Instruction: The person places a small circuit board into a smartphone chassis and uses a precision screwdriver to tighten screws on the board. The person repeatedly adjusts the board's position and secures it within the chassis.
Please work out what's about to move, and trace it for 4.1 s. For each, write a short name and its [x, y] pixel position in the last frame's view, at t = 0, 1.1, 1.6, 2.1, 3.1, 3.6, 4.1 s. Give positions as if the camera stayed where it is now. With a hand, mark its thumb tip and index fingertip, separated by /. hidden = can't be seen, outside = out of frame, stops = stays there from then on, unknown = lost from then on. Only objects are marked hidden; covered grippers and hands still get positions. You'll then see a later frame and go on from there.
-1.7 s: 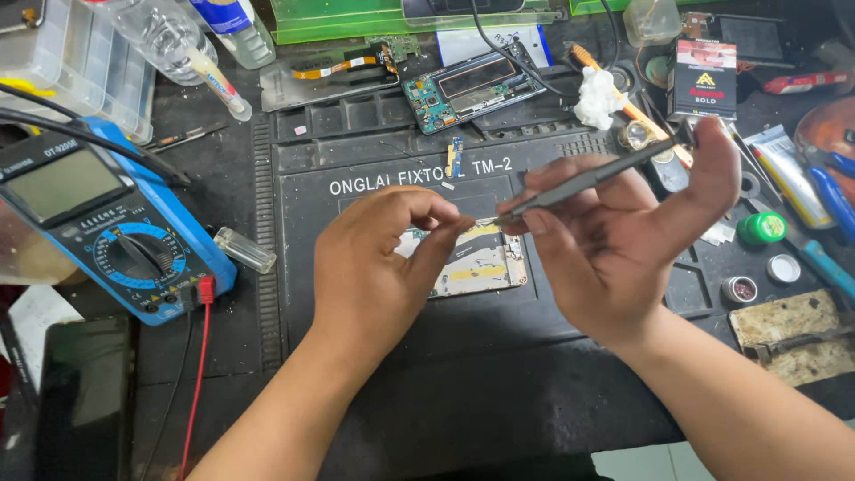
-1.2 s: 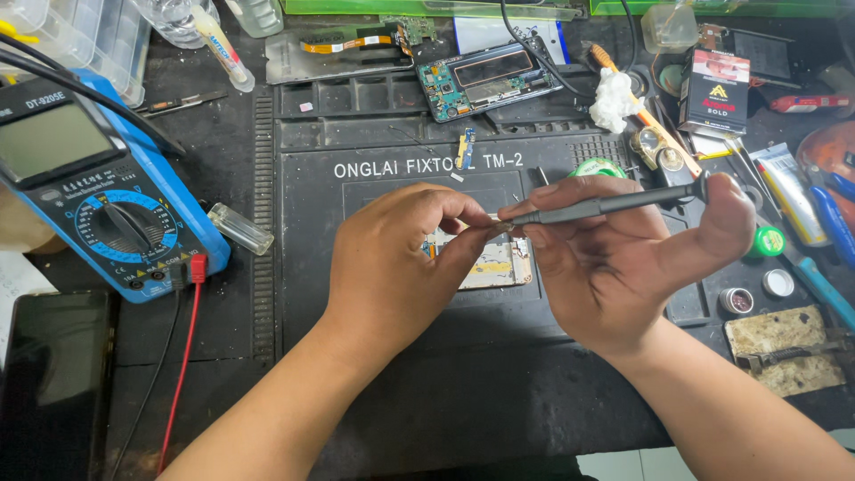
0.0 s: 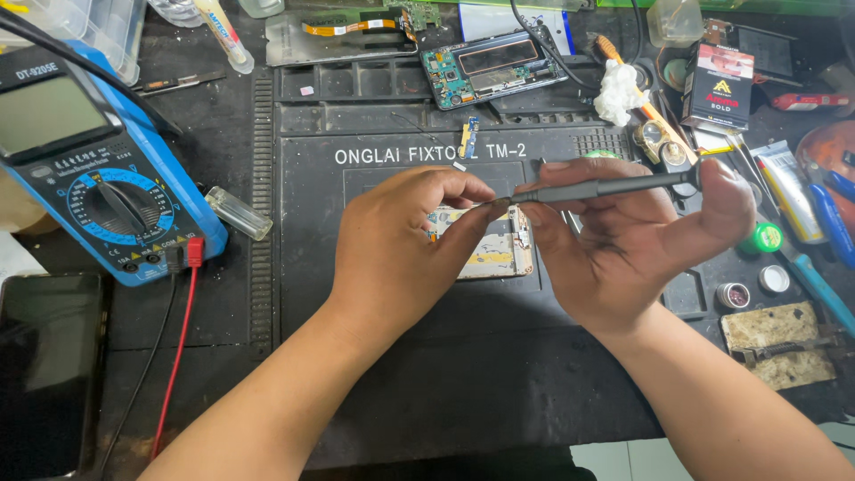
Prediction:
grey precision screwdriver: [597, 188] [456, 198] [457, 199] [448, 204] [444, 205] [446, 210] [562, 107]
left hand: [494, 205]/[486, 200] [383, 215]/[353, 213] [391, 222]/[354, 216] [396, 224]/[353, 211] [405, 196]/[368, 187] [397, 170]/[392, 180] [408, 177]/[420, 132]
right hand: [532, 208]/[682, 182] [446, 228]/[476, 174] [448, 228]/[475, 176] [434, 220]/[448, 180] [462, 218]/[459, 193] [445, 222]/[476, 202] [555, 109]/[572, 96]

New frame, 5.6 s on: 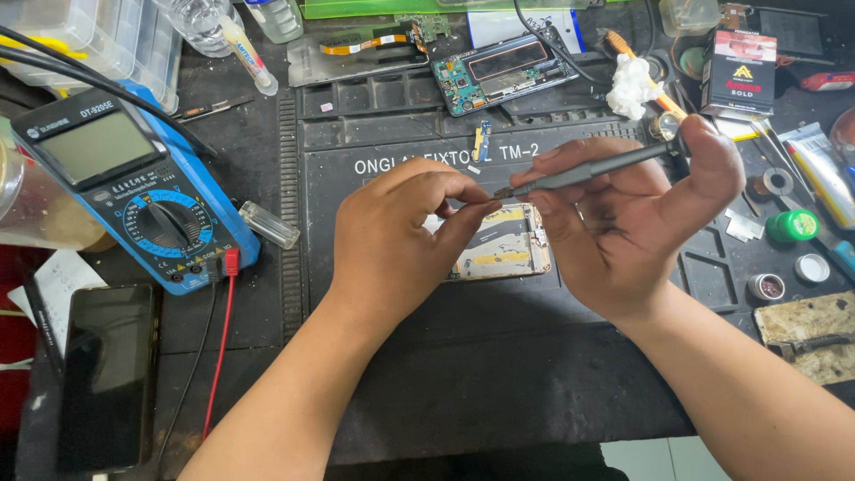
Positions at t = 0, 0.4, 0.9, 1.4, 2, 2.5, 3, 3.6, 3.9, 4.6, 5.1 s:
grey precision screwdriver: [588, 171] [580, 176] [559, 189] [578, 160] [581, 149] [581, 158] [592, 160] [581, 167] [576, 171] [444, 253] [416, 259]
left hand: [491, 201]/[479, 204] [492, 202]/[481, 204] [482, 204]/[480, 198] [473, 194]/[453, 147] [481, 222]/[485, 221] [473, 217]/[477, 215] [478, 216]/[477, 210] [477, 212]/[478, 209] [485, 222]/[482, 193] [406, 263]/[368, 232] [411, 260]/[380, 223]
right hand: [545, 195]/[670, 137] [542, 199]/[649, 153] [518, 205]/[617, 188] [536, 184]/[661, 124] [549, 172]/[677, 96] [542, 180]/[675, 109] [548, 179]/[698, 111] [540, 185]/[682, 130] [536, 192]/[667, 130] [439, 279]/[454, 224] [420, 283]/[420, 233]

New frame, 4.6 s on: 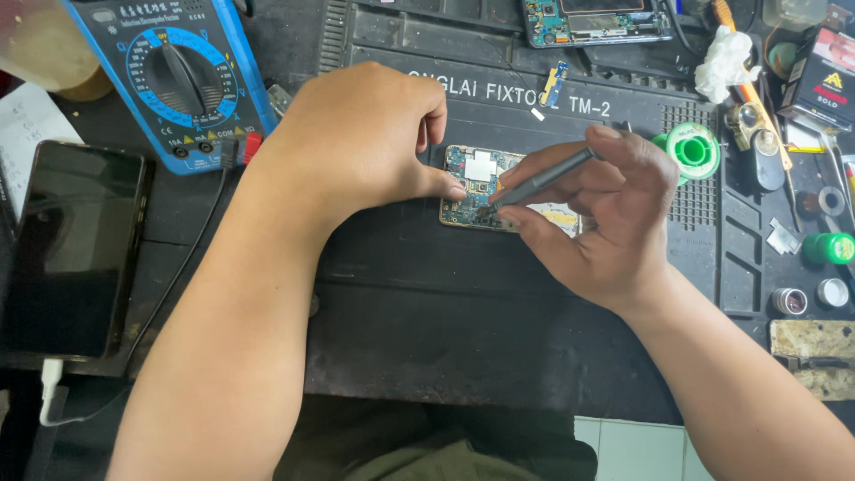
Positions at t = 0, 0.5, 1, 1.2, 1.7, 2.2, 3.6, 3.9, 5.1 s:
grey precision screwdriver: [542, 179] [500, 182] [486, 202] [489, 204] [464, 217] [451, 215] [684, 119] [729, 111] [791, 150]
left hand: [455, 195]/[421, 150] [458, 194]/[431, 144] [458, 195]/[432, 143] [458, 198]/[430, 147] [461, 172]/[440, 140] [454, 175]/[440, 142] [506, 115]/[524, 78] [527, 68]/[528, 59] [622, 167]/[593, 158]
right hand: [511, 213]/[593, 138] [483, 215]/[536, 144] [482, 220]/[517, 189] [479, 211]/[480, 197] [471, 222]/[537, 212] [444, 211]/[533, 221] [670, 108]/[679, 108] [712, 106]/[725, 95] [682, 167]/outside

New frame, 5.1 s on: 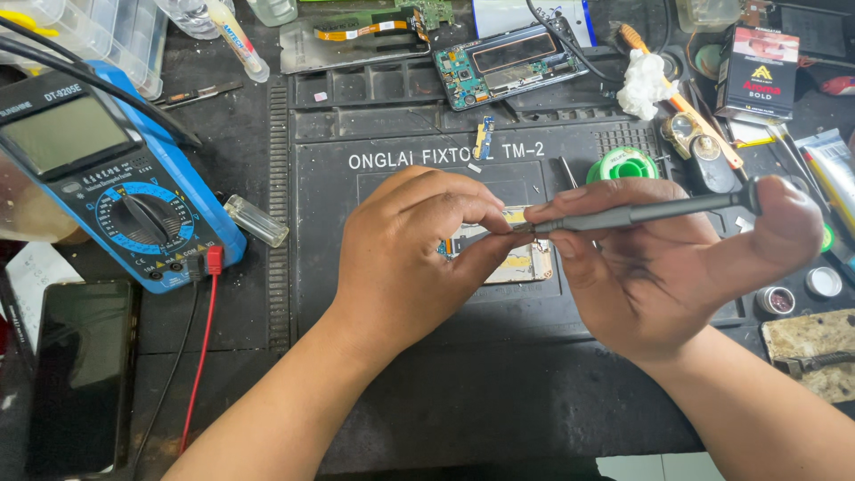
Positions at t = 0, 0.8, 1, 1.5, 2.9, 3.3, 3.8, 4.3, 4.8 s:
grey precision screwdriver: [633, 214] [479, 251] [474, 249] [467, 252] [446, 278] [452, 281] [545, 99] [645, 143] [641, 191]
left hand: [529, 227]/[498, 225] [408, 213]/[363, 228] [394, 243]/[368, 222] [393, 250]/[370, 214] [403, 234]/[379, 220] [397, 182]/[418, 171] [419, 184]/[440, 153] [445, 164]/[440, 156] [481, 198]/[473, 202]
right hand: [571, 225]/[735, 195] [475, 280]/[505, 215] [473, 274]/[494, 216] [468, 274]/[487, 223] [439, 286]/[525, 271] [500, 291]/[495, 282] [548, 106]/[554, 79] [656, 152]/[671, 118] [590, 194]/[761, 144]

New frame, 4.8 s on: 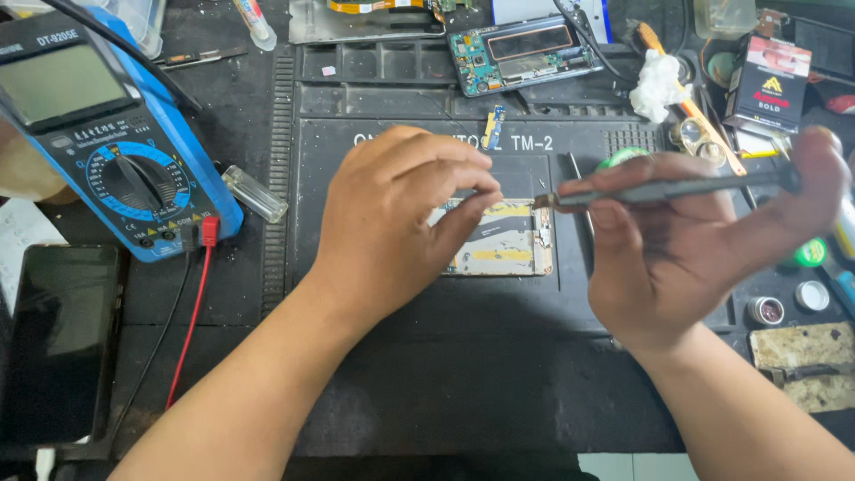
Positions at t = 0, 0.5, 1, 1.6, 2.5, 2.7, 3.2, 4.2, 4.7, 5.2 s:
grey precision screwdriver: [661, 191] [632, 221] [633, 225] [630, 225] [611, 187] [646, 185] [649, 213] [642, 212] [647, 198] [434, 181]
left hand: [496, 187]/[487, 191] [507, 211]/[498, 214] [518, 214]/[502, 215] [513, 215]/[498, 216] [498, 195]/[483, 188] [505, 204]/[479, 203] [516, 213]/[486, 209] [512, 205]/[489, 208] [481, 199]/[439, 141] [375, 207]/[348, 205]
right hand: [605, 191]/[792, 150] [584, 215]/[747, 214] [590, 218]/[731, 244] [585, 215]/[730, 229] [574, 184]/[721, 175] [602, 180]/[789, 179] [600, 204]/[783, 215] [590, 208]/[769, 222] [609, 193]/[795, 199] [427, 211]/[458, 135]

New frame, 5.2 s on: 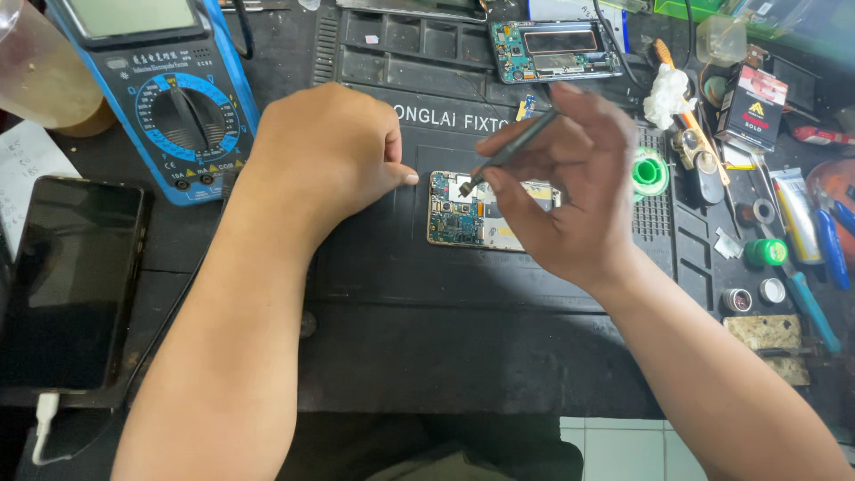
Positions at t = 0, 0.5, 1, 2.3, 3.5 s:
grey precision screwdriver: [513, 147] [487, 163] [476, 178] [456, 194] [521, 113]
left hand: [413, 178]/[386, 174] [431, 191]/[358, 189] [434, 200]/[371, 193] [427, 198]/[367, 183] [400, 90]/[376, 119]
right hand: [492, 177]/[557, 103] [471, 184]/[523, 133] [461, 201]/[503, 149] [448, 210]/[473, 185] [544, 114]/[522, 99]

